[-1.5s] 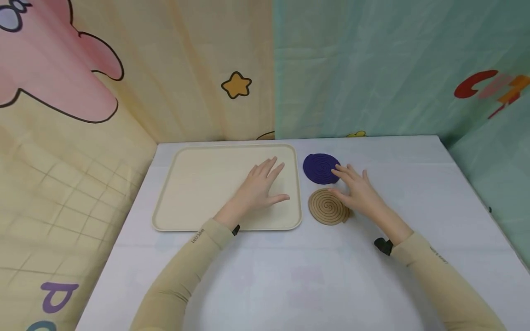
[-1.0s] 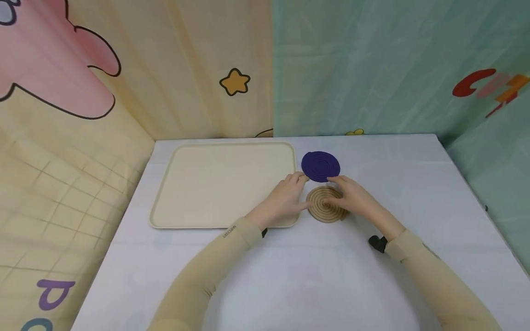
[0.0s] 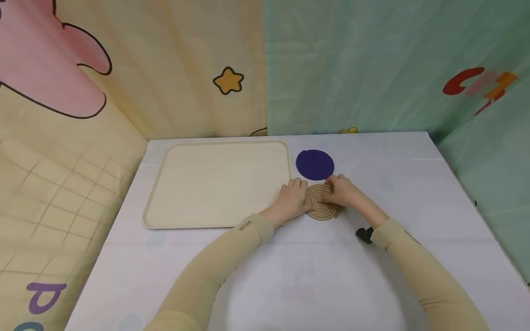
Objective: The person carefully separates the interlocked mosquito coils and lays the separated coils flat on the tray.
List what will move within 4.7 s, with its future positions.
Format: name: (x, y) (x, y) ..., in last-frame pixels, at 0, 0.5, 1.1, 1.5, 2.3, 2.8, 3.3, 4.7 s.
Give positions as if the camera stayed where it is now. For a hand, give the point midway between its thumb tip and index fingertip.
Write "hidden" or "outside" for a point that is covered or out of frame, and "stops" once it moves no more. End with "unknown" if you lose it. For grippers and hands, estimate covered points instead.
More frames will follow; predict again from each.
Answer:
small tan mosquito coil: (322, 201) (321, 202) (315, 191) (303, 176) (276, 168) (272, 177) (264, 174) (263, 181)
large tan mosquito coil: (323, 201) (322, 202) (316, 191) (304, 176) (277, 168) (275, 177) (266, 174) (266, 181)
left hand: (309, 198) (309, 198) (307, 184) (295, 168) (272, 164) (270, 172) (259, 166) (257, 171)
right hand: (322, 192) (321, 191) (315, 182) (305, 169) (280, 168) (287, 165) (281, 171) (276, 176)

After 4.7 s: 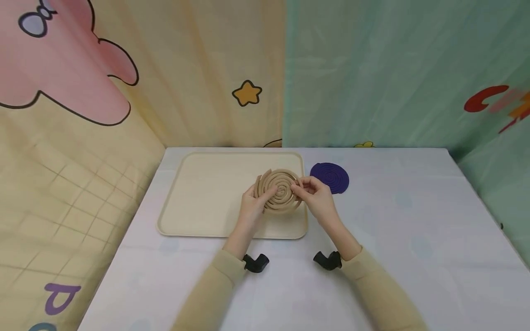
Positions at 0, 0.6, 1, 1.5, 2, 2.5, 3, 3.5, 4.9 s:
small tan mosquito coil: (278, 191) (282, 202) (284, 202) (282, 194) (286, 209) (285, 211) (285, 212) (285, 204) (261, 192)
large tan mosquito coil: (282, 191) (286, 202) (286, 202) (285, 195) (289, 209) (287, 210) (288, 211) (287, 202) (289, 185)
left hand: (273, 181) (282, 195) (282, 192) (276, 189) (285, 202) (277, 192) (278, 194) (274, 190) (245, 188)
right hand: (291, 186) (288, 192) (288, 192) (291, 188) (287, 200) (286, 200) (287, 200) (287, 192) (297, 178)

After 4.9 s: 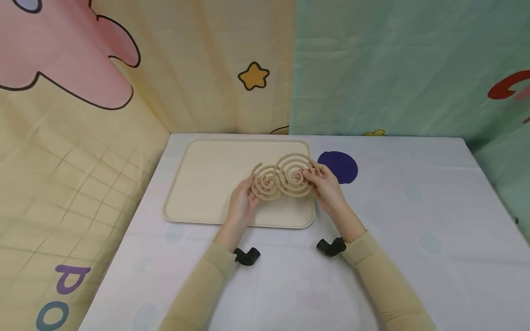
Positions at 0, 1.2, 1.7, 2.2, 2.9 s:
small tan mosquito coil: (267, 182) (246, 202) stops
large tan mosquito coil: (296, 176) (289, 202) stops
left hand: (251, 177) (234, 192) (245, 204) (244, 203) (257, 182)
right hand: (305, 168) (295, 189) (291, 203) (291, 204) (303, 182)

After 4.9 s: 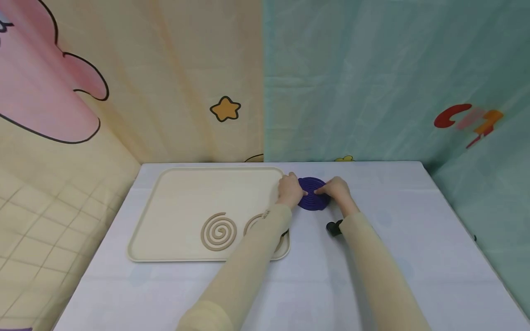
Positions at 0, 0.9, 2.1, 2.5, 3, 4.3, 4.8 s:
purple mosquito coil: (312, 193) (309, 192) (294, 180) (282, 182) (272, 195) (269, 214) (263, 210)
purple mosquito coil: (313, 193) (310, 192) (295, 180) (284, 182) (274, 195) (272, 213) (266, 210)
left hand: (299, 186) (298, 184) (290, 174) (278, 176) (270, 188) (270, 210) (259, 203)
right hand: (321, 191) (317, 186) (300, 173) (289, 178) (291, 186) (278, 203) (274, 198)

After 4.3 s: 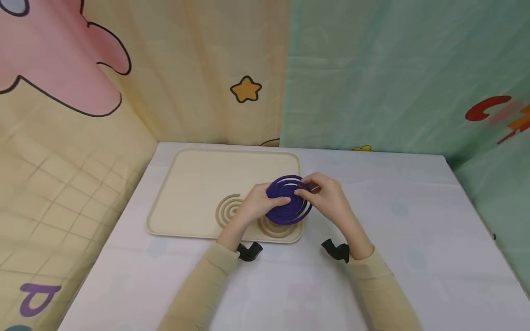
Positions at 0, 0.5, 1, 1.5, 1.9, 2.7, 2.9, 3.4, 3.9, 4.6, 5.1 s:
purple mosquito coil: (287, 200) (281, 196) (279, 191) (281, 203) (285, 210) (283, 200) (280, 202) (277, 208) (281, 214) (281, 217) (280, 202)
purple mosquito coil: (290, 200) (284, 195) (282, 191) (286, 203) (290, 210) (288, 200) (284, 202) (281, 208) (284, 213) (285, 214) (284, 197)
left hand: (287, 196) (276, 188) (275, 184) (280, 197) (283, 202) (277, 193) (277, 194) (275, 200) (278, 203) (272, 195) (262, 190)
right hand: (297, 189) (292, 184) (294, 185) (292, 194) (296, 202) (294, 194) (291, 197) (286, 203) (284, 206) (281, 207) (290, 194)

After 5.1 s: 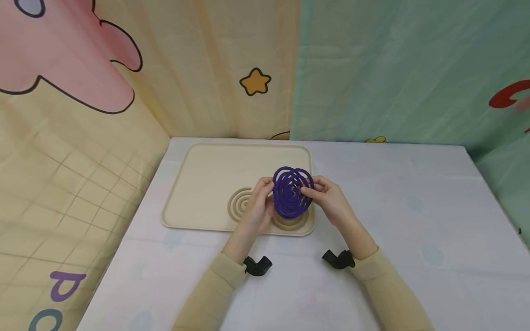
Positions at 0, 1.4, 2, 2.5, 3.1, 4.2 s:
purple mosquito coil: (291, 196) (290, 206) (285, 202) (279, 194) (272, 185) (240, 167)
purple mosquito coil: (294, 190) (293, 204) (293, 200) (297, 188) (302, 176) (304, 166)
left hand: (272, 184) (275, 187) (270, 186) (261, 186) (253, 184) (219, 166)
right hand: (300, 187) (303, 198) (304, 196) (307, 188) (309, 180) (309, 167)

